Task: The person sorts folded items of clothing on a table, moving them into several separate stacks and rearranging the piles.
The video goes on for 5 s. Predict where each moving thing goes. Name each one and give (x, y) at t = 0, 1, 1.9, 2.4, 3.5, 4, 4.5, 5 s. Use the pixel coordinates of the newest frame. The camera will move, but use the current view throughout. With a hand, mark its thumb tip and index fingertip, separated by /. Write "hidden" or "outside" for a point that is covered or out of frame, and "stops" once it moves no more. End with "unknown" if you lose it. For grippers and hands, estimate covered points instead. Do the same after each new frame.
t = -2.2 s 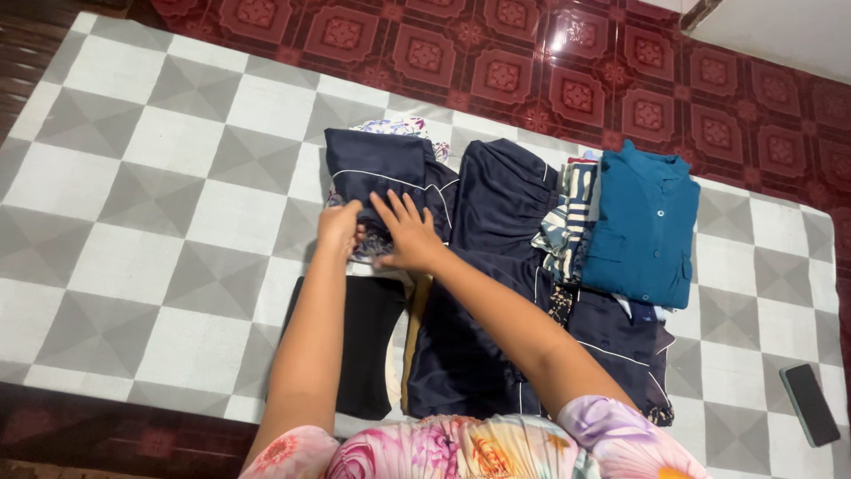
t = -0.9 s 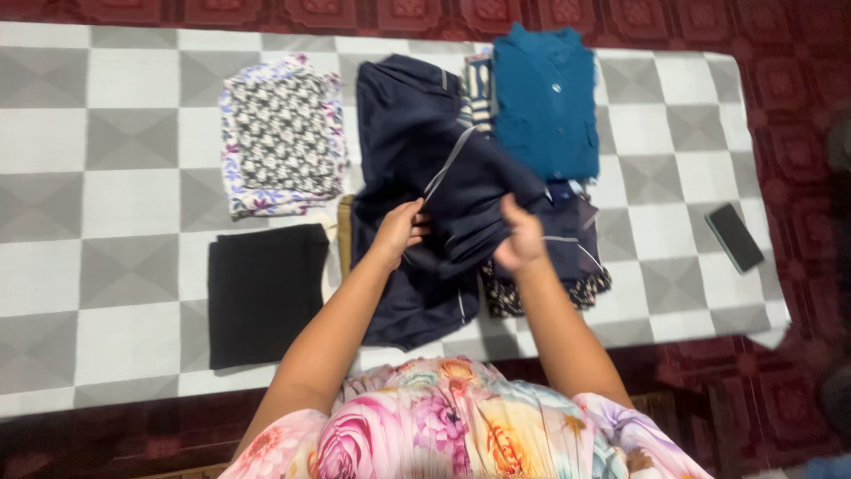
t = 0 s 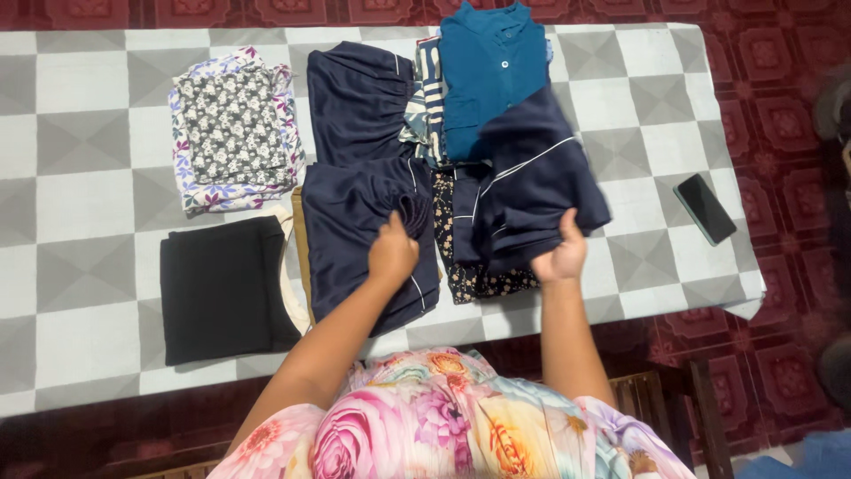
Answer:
navy satin pajama top with white piping: (535, 180) (370, 242) (382, 239) (404, 231) hidden hidden (456, 246) (456, 246)
navy satin pajama pants: (366, 242) (293, 249) (288, 250) (345, 266) (382, 253) (387, 255) stops
left hand: (410, 241)/(390, 210) (245, 227)/(249, 224) (237, 220)/(219, 208) (339, 232)/(319, 210) (416, 288)/(417, 261) (406, 275)/(396, 237) (383, 270)/(370, 239) (351, 257)/(325, 232)
right hand: (575, 207)/(547, 190) (371, 301)/(342, 264) (372, 298)/(354, 264) (361, 272)/(364, 248) (409, 239)/(408, 229) (411, 229)/(423, 199) (384, 254)/(382, 223) (388, 251)/(384, 225)

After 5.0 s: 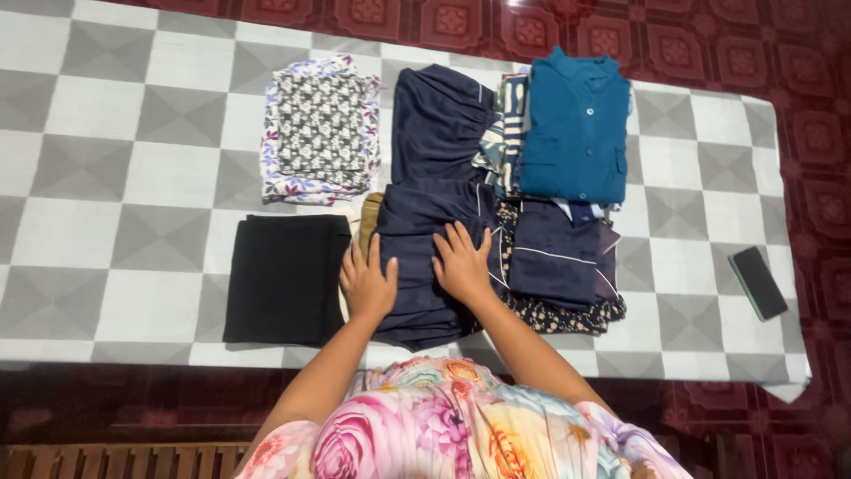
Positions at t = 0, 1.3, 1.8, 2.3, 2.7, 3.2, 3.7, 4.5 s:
black-and-white floral garment: (320, 128) (320, 123) (354, 123) (437, 137) (428, 241) (519, 203) (563, 104) (574, 108)
left hand: (394, 261)/(374, 233) (436, 289)/(433, 251) (440, 289)/(438, 248) (396, 225)/(406, 203) (383, 208)/(415, 196) (463, 171)/(504, 176) (517, 128)/(509, 129) (504, 181)/(504, 152)
right hand: (431, 261)/(432, 235) (321, 181)/(314, 157) (389, 126)/(374, 130) (470, 138)/(456, 136) (433, 279)/(431, 251) (521, 217)/(519, 209) (565, 130)/(588, 114) (518, 145)/(536, 110)

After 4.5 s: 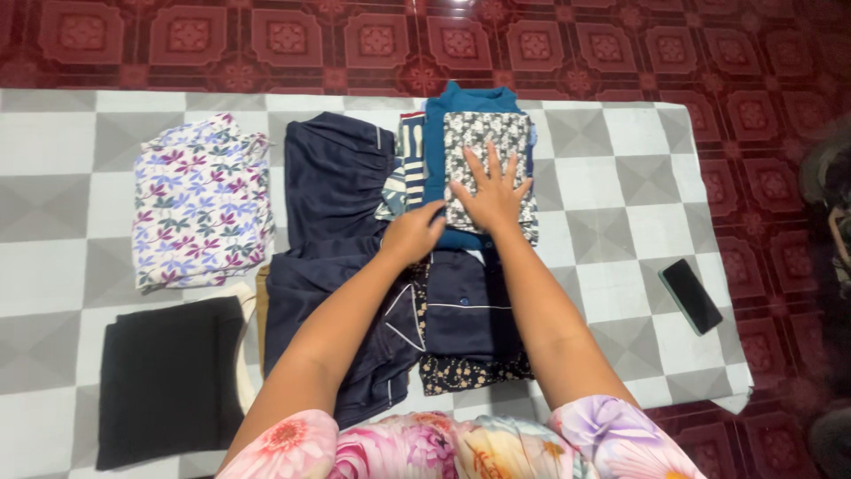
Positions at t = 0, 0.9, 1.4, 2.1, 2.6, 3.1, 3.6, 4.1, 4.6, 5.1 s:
navy satin pajama top with white piping: (468, 306) (468, 306) (500, 272) (482, 317) (418, 195) (341, 188) (329, 190) (309, 204) (381, 189) hidden
navy satin pajama pants: (335, 180) (335, 180) (347, 164) (348, 166) (346, 185) (281, 205) (267, 209) (260, 213) (317, 198) (358, 191)
left hand: (445, 225)/(441, 196) (400, 211)/(405, 188) (417, 222)/(406, 171) (367, 197)/(360, 186) (278, 201)/(278, 209) (226, 203)/(258, 212) (195, 219)/(210, 199) (202, 201)/(221, 209) (372, 193)/(356, 169) (398, 224)/(402, 185)
right hand: (453, 188)/(466, 150) (442, 307)/(470, 268) (463, 302)/(476, 264) (494, 294)/(488, 271) (485, 172)/(483, 157) (354, 204)/(361, 178) (373, 197)/(385, 193) (321, 238)/(343, 193) (403, 167)/(385, 186) (417, 175)/(429, 154)

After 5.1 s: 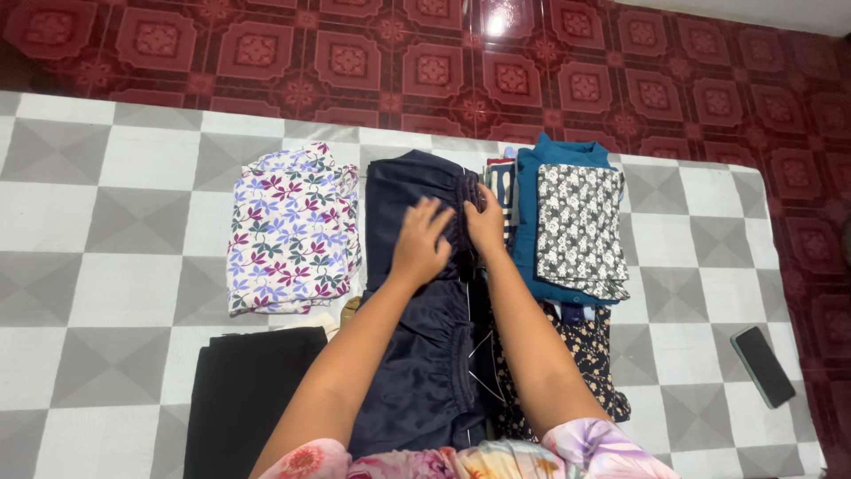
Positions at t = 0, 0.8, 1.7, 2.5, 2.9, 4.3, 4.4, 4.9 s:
black-and-white floral garment: (581, 229) (581, 229) (581, 229) (581, 229) (579, 208) (322, 393) (298, 412) (262, 434)
left hand: (447, 247)/(455, 210) (412, 237)/(379, 202) (270, 256)/(215, 253) (338, 241)/(309, 220) (476, 291)/(479, 285) (282, 331)/(326, 306) (261, 346)/(307, 318) (226, 363)/(276, 341)
right hand: (466, 201)/(478, 182) (434, 231)/(440, 203) (363, 280)/(357, 265) (494, 239)/(508, 210) (539, 243)/(553, 203) (374, 340)/(368, 324) (347, 371)/(341, 347) (323, 405)/(323, 385)

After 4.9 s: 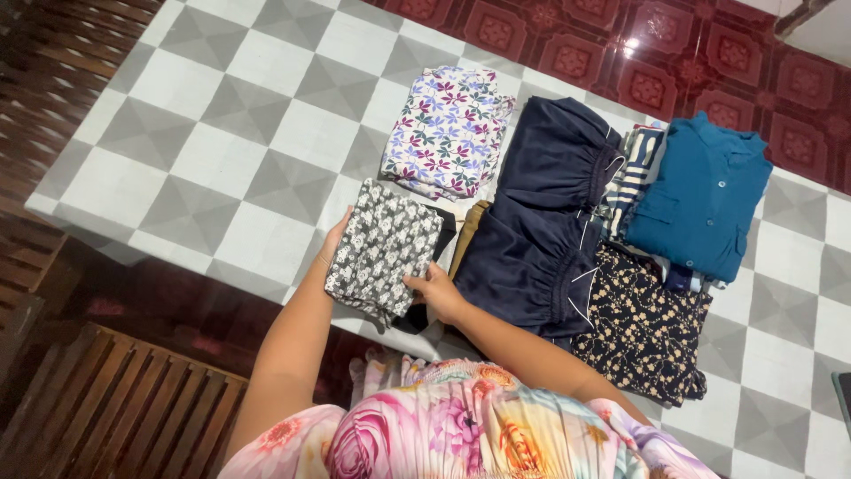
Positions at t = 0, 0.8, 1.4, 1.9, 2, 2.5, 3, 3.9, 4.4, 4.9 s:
black-and-white floral garment: (383, 250) (389, 247) (390, 227) stops
teal button-up shirt: (702, 197) (702, 197) (702, 197) (702, 197) (702, 197) (702, 197) (698, 153) (579, 217) (641, 274) (642, 271)
left hand: (354, 202)/(395, 200) (418, 226)/(404, 191) (402, 234)/(391, 204) (393, 240)/(379, 210) (390, 236)/(375, 208) (427, 216)/(421, 188) (581, 235)/(589, 247) (548, 175)/(592, 186) (580, 207)/(621, 236) (631, 288)/(654, 252)
right hand: (405, 278)/(407, 265) (431, 237)/(415, 249) (410, 264)/(415, 221) (531, 219)/(540, 187) (583, 223)/(590, 189) (644, 238)/(658, 198) (667, 219)/(672, 195) (593, 241)/(644, 210) (671, 289)/(689, 277) (622, 282)/(653, 261)

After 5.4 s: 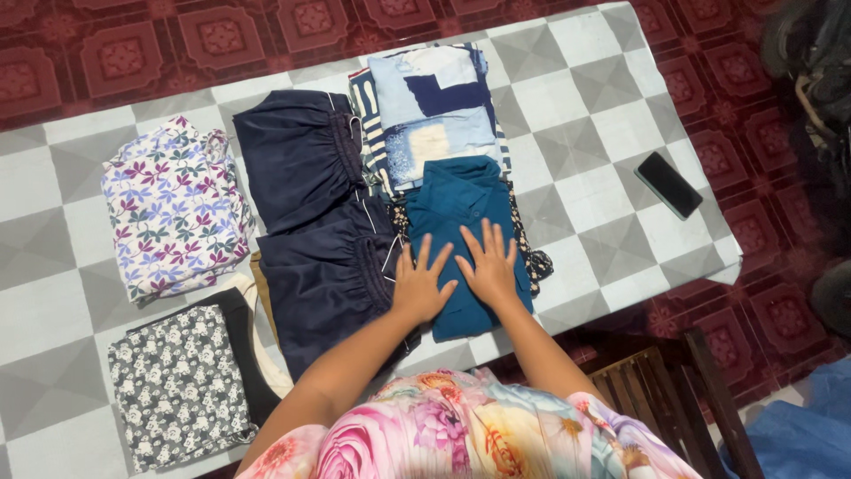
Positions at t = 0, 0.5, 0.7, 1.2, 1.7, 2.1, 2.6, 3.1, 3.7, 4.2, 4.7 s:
teal button-up shirt: (468, 243) (468, 248) (470, 244) (450, 239) (380, 273) (281, 276) (183, 192) (184, 210) (194, 214) (189, 208) (257, 235)
white garment with purple leaf print: (175, 209) (175, 209) (175, 209) (175, 209) (175, 209) (175, 209) (175, 209) (175, 209) (233, 214) (226, 202) (274, 175)
left hand: (455, 284)/(449, 244) (437, 282)/(413, 263) (436, 278)/(432, 277) (411, 255)/(463, 264) (319, 249)/(380, 233) (201, 244)/(267, 214) (46, 224)/(132, 212) (157, 257)/(140, 254) (169, 261)/(173, 275) (164, 248)/(183, 263) (176, 243)/(223, 217)
right hand: (459, 260)/(465, 229) (453, 362)/(444, 287) (458, 340)/(444, 281) (467, 311)/(445, 269) (391, 304)/(384, 255) (318, 293)/(325, 260) (223, 228)/(240, 200) (221, 242)/(234, 207) (222, 243)/(262, 222) (231, 234)/(239, 215) (309, 243)/(297, 215)

